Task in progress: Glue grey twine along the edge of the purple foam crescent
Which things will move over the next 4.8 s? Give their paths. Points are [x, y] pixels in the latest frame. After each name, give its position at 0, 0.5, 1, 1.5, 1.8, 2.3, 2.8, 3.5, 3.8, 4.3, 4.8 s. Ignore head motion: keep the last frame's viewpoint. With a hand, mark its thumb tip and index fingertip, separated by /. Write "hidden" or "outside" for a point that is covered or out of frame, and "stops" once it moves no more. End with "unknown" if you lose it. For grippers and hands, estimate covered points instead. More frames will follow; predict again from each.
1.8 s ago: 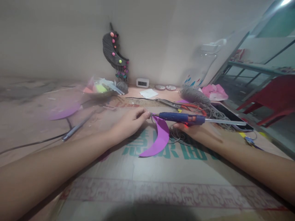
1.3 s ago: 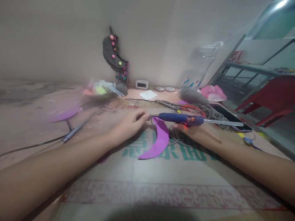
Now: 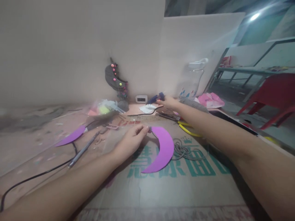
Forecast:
purple foam crescent: [166, 150] [166, 135] [172, 127] [161, 107] [158, 113] [170, 155] [171, 161] [173, 168] [174, 170] [175, 156] [170, 146]
grey twine: [182, 149] [182, 149] [182, 149] [177, 154] [150, 145] [190, 143] [187, 143] [164, 136] [161, 135] [161, 125] [152, 128]
left hand: [149, 127]/[149, 135] [144, 120]/[142, 130] [148, 125]/[147, 129] [142, 120]/[143, 124] [143, 122]/[143, 127] [153, 133]/[153, 137] [155, 137]/[155, 141] [155, 142]/[154, 150] [156, 143]/[155, 150] [155, 135]/[155, 140] [150, 127]/[151, 135]
right hand: [157, 101]/[160, 103] [167, 102]/[168, 104] [165, 120]/[169, 126] [158, 145]/[151, 129] [158, 161]/[152, 168] [183, 111]/[178, 111] [171, 126]/[163, 117] [163, 133]/[165, 135] [161, 133]/[163, 134] [167, 120]/[163, 115] [162, 126]/[168, 133]

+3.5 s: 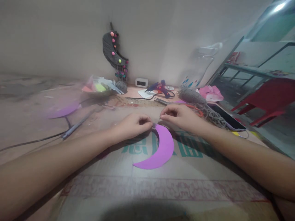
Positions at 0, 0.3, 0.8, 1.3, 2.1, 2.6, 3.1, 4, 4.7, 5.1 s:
purple foam crescent: [166, 149] [167, 151] [170, 139] [167, 130] [167, 132] [166, 135] [166, 140] [166, 135] stops
grey twine: [160, 122] [158, 120] [160, 109] [151, 111] [151, 113] [151, 114] [148, 117] [149, 114] stops
left hand: [152, 125]/[150, 132] [153, 126]/[150, 133] [153, 118]/[152, 123] [149, 110]/[149, 118] [150, 114]/[150, 106] [152, 113]/[150, 119] [149, 111]/[146, 119] [148, 109]/[146, 119] [152, 115]/[149, 122] [146, 106]/[147, 113]
right hand: [160, 118]/[162, 120] [159, 117]/[160, 118] [167, 105]/[163, 100] [161, 110]/[166, 118] [160, 114]/[164, 121] [159, 116]/[163, 123] [158, 119]/[161, 126] [159, 116]/[163, 123] [160, 116]/[164, 123] [159, 116]/[162, 122]

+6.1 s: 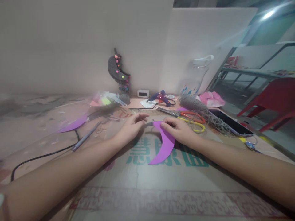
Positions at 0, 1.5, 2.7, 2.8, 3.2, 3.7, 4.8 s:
left hand: [146, 121]/[148, 117] [149, 121]/[149, 121] [153, 121]/[149, 130] [153, 121]/[150, 130] [153, 124]/[152, 121] [152, 126]/[152, 122] [153, 128]/[154, 122]

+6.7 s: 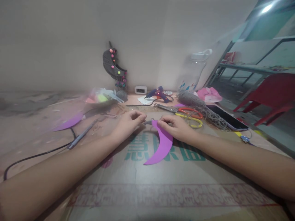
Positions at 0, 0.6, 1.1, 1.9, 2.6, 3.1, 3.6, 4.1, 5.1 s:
purple foam crescent: [165, 143] [166, 137] [165, 132] [156, 121] [159, 110] [162, 109] [164, 107] [168, 112] [162, 115]
blue hot glue gun: [157, 93] [157, 93] [157, 93] [157, 93] [157, 93] [157, 93] [157, 93] [157, 91] [191, 91]
grey twine: [149, 122] [152, 117] [149, 114] [146, 120] [168, 133] [192, 148] stops
left hand: [146, 116]/[144, 119] [149, 116]/[146, 119] [146, 115]/[145, 119] [149, 115]/[143, 126] [147, 116]/[143, 125] [152, 120]/[149, 128] [147, 117]/[144, 127] [150, 120]/[147, 128] [148, 118]/[146, 127]
right hand: [158, 122]/[162, 130] [160, 118]/[164, 126] [160, 119]/[162, 124] [165, 122]/[157, 116] unknown

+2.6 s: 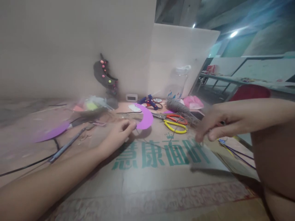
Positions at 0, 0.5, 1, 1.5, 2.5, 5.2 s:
purple foam crescent: [147, 117] [150, 117] [152, 114] [155, 119] [149, 122] [148, 120]
blue hot glue gun: [147, 101] [147, 101] [147, 101] [146, 99] [169, 101] [157, 131]
grey twine: [154, 139] [174, 152] stops
left hand: [135, 123]/[132, 132] [140, 128]/[137, 135] [136, 124]/[132, 134] [138, 127]/[136, 135] [136, 126]/[135, 134] [135, 125]/[132, 134]

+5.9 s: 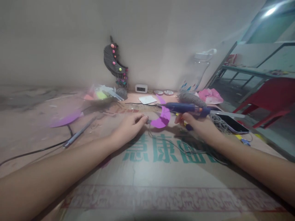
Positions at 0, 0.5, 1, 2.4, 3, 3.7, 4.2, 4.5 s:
purple foam crescent: [165, 115] [170, 114] [164, 103] [166, 119] [160, 106] [160, 117] [165, 116] [160, 101]
blue hot glue gun: [188, 110] [168, 83] [153, 94] stops
grey twine: [196, 152] [196, 152] [196, 152] [194, 139] [153, 126] [156, 121] [163, 130] [153, 135]
left hand: [147, 117]/[143, 126] [148, 118]/[143, 127] [146, 113]/[142, 123] [151, 122]/[148, 131] [146, 114]/[141, 124] [149, 119]/[146, 129] [149, 119]/[146, 129] [143, 110]/[141, 120]
right hand: [182, 113]/[179, 121] [166, 90]/[168, 93] [171, 90]/[168, 90] [162, 112]/[160, 107] [155, 132]/[157, 131] [159, 119]/[159, 118] [163, 128]/[163, 120] [162, 130]/[161, 124]

